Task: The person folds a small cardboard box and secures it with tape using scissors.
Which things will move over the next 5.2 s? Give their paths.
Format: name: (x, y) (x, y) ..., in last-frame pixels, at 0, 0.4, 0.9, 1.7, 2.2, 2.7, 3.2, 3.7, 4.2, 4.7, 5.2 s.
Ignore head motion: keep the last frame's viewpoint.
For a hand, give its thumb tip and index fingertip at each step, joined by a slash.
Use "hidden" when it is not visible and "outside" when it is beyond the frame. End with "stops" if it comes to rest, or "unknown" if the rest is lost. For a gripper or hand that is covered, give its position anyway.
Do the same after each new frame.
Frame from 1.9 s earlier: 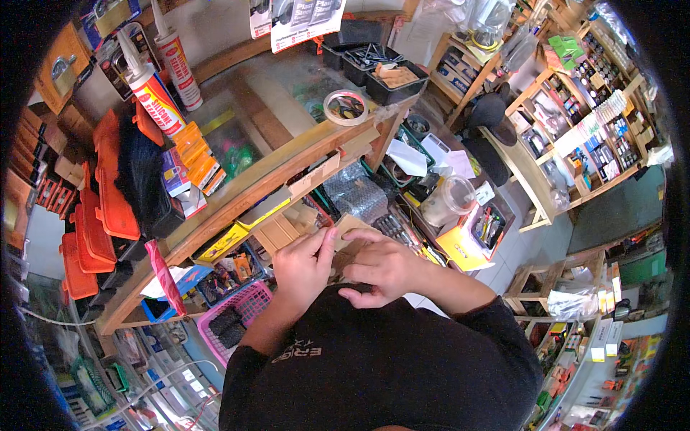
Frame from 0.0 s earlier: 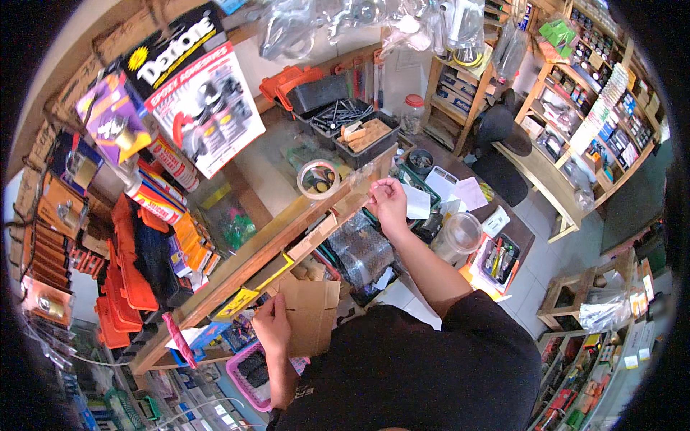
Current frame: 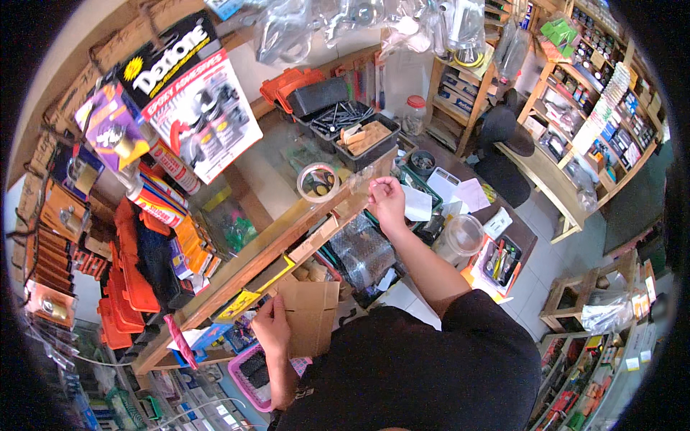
small brown cardboard box: (308, 315) (317, 297) (335, 276) (393, 274) (394, 265) (384, 269) (389, 259) (390, 248) (381, 254) (326, 294) (314, 298)
scrap of clear tape: hidden hidden hidden hidden hidden hidden hidden hidden (388, 258) (380, 183) (359, 179)
left hand: (278, 297)/(277, 297) (279, 282)/(287, 294) (291, 270)/(306, 270) (364, 251)/(362, 251) (363, 257)/(361, 265) (360, 264)/(356, 273) (363, 258)/(361, 269) (375, 261)/(371, 270) (349, 251)/(349, 261) (291, 301)/(296, 309) (278, 310)/(289, 319)
right hand: (370, 185)/(376, 183) (364, 182)/(368, 193) (385, 248)/(377, 249) (394, 245)/(396, 236) (394, 290)/(402, 291) (394, 275)/(403, 279) (396, 263)/(402, 256) (387, 260)/(391, 251) (392, 256)/(394, 250) (382, 186)/(385, 184) (363, 177)/(371, 178)

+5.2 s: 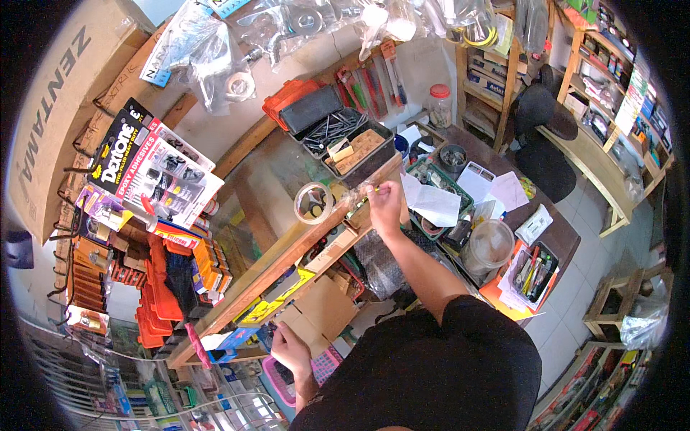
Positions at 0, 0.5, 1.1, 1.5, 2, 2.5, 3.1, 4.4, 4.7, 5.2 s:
small brown cardboard box: (318, 312) (332, 287) (341, 289) (357, 299) (371, 293) (333, 302) (345, 308) (322, 310) (323, 306) (337, 293)
left hand: (281, 323)/(294, 331) (276, 301)/(291, 292) (283, 296)/(292, 266) (334, 327)/(326, 307) (351, 332)/(349, 311) (310, 308)/(305, 297) (328, 305)/(326, 302) (304, 312)/(302, 306) (303, 307)/(302, 301) (309, 296)/(302, 286)
right hand: (370, 187)/(380, 187) (392, 247)/(387, 247) (378, 254)/(367, 257) (374, 246)/(367, 253) (370, 239)/(363, 246) (397, 282)/(397, 278) (368, 341)/(379, 333) (346, 342)/(359, 335) (344, 342)/(356, 335) (368, 329)/(376, 330)

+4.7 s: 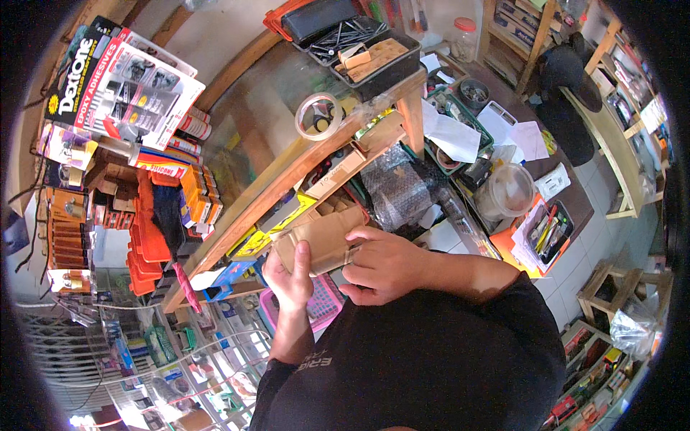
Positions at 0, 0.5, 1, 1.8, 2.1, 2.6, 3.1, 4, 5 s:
small brown cardboard box: (323, 241) (340, 226) (346, 223) (355, 220) (357, 219) (352, 219) (354, 204) (394, 201) (368, 285)
left hand: (300, 242)/(298, 235) (307, 228)/(298, 215) (316, 235)/(304, 221) (318, 229)/(307, 213) (321, 230)/(311, 214) (321, 230)/(310, 216) (350, 269)/(352, 261) (359, 267)/(364, 235) (347, 254)/(354, 258)
right hand: (347, 286)/(361, 278) (377, 274)/(387, 275) (395, 248)/(408, 260) (401, 264)/(412, 270) (400, 260)/(414, 267) (409, 245)/(425, 255) (429, 184)/(413, 204) (430, 193)/(419, 187) (423, 325)/(439, 310)

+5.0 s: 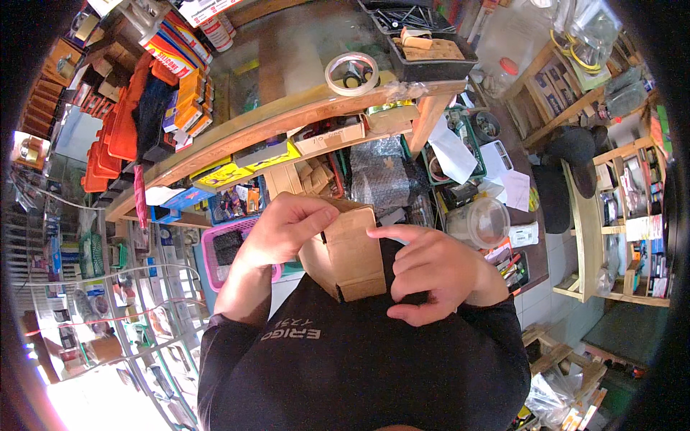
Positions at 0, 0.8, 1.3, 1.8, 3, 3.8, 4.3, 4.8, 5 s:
small brown cardboard box: (347, 252) (348, 242) (369, 235) (386, 244) (328, 258) (301, 226) (295, 203) (263, 205) (254, 213)
scrap of clear tape: hidden hidden hidden hidden (356, 260) (346, 195) (343, 168) (414, 106) (393, 96)
left hand: (334, 213)/(336, 221) (335, 214)/(334, 218) (355, 208)/(352, 210) (383, 210)/(383, 211) (348, 223)/(359, 214) (333, 192)/(340, 184) (328, 171)/(331, 162) (274, 165)/(274, 160) (255, 169)/(254, 164)
right hand: (394, 311)/(415, 300) (404, 265)/(415, 262) (437, 256)/(437, 266) (425, 266)/(431, 277) (436, 299)/(411, 306) (337, 196)/(348, 191) (345, 172)/(348, 170) (419, 113)/(422, 115) (401, 105)/(409, 103)

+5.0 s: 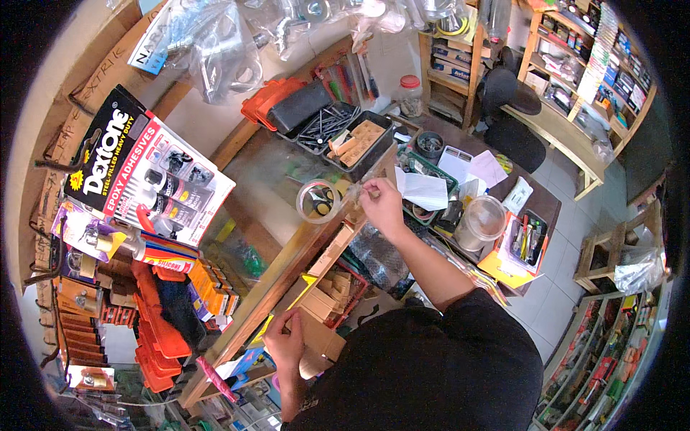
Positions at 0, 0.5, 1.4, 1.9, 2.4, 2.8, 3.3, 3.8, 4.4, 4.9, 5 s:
small brown cardboard box: (318, 343) (322, 347) (332, 340) (348, 330) (382, 292) (410, 285) (406, 308) (392, 325) (312, 295) (309, 299) (308, 300)
scrap of clear tape: (355, 192) (361, 191) (369, 190) hidden hidden hidden hidden hidden hidden hidden hidden
left hand: (297, 313)/(293, 309) (300, 321)/(296, 317) (305, 320)/(301, 315) (323, 311)/(319, 305) (389, 298)/(378, 273) (375, 294)/(363, 258) (372, 291)/(373, 274) (365, 307)/(366, 306) (292, 304)/(307, 283) (299, 310)/(310, 289) (300, 313)/(310, 293)
right hand: (365, 194)/(369, 188) (374, 205)/(379, 164) (384, 201)/(391, 168) (377, 206)/(381, 171) (384, 315)/(395, 264) (435, 304)/(454, 244) (431, 301)/(437, 281) (408, 299)/(411, 295) (335, 347)/(299, 287) (326, 329)/(286, 292) (329, 328)/(287, 302)

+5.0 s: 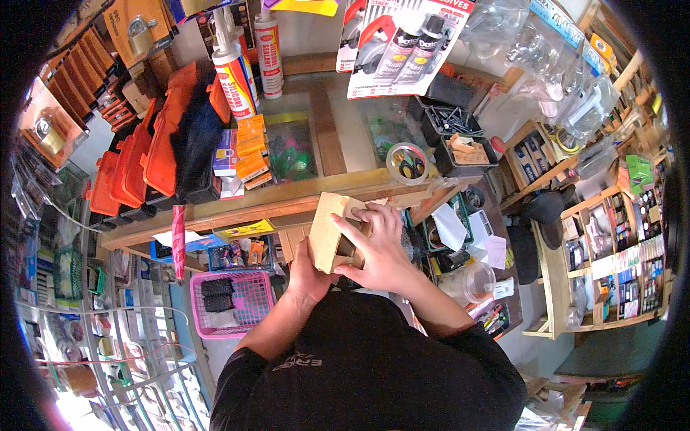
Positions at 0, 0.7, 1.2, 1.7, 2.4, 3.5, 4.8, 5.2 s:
small brown cardboard box: (337, 232) (330, 241) (336, 188) (322, 152) (327, 144) (322, 127) stops
roll of clear tape: (408, 164) (408, 164) (408, 164) (408, 164) (407, 164) (414, 207) (382, 294) (358, 295)
left hand: (309, 238)/(332, 227) (298, 250)/(322, 239) (330, 210)/(306, 201) (322, 169)/(305, 152) (316, 157)/(305, 130) (320, 163)/(309, 136) (354, 288)/(359, 278) (348, 287)/(353, 272)
right hand: (341, 270)/(337, 218) (331, 257)/(343, 228) (369, 202)/(365, 190) (375, 194)/(371, 182) (404, 188)/(408, 177) (424, 224)/(423, 217) (391, 305)/(390, 295) (360, 305)/(364, 297)

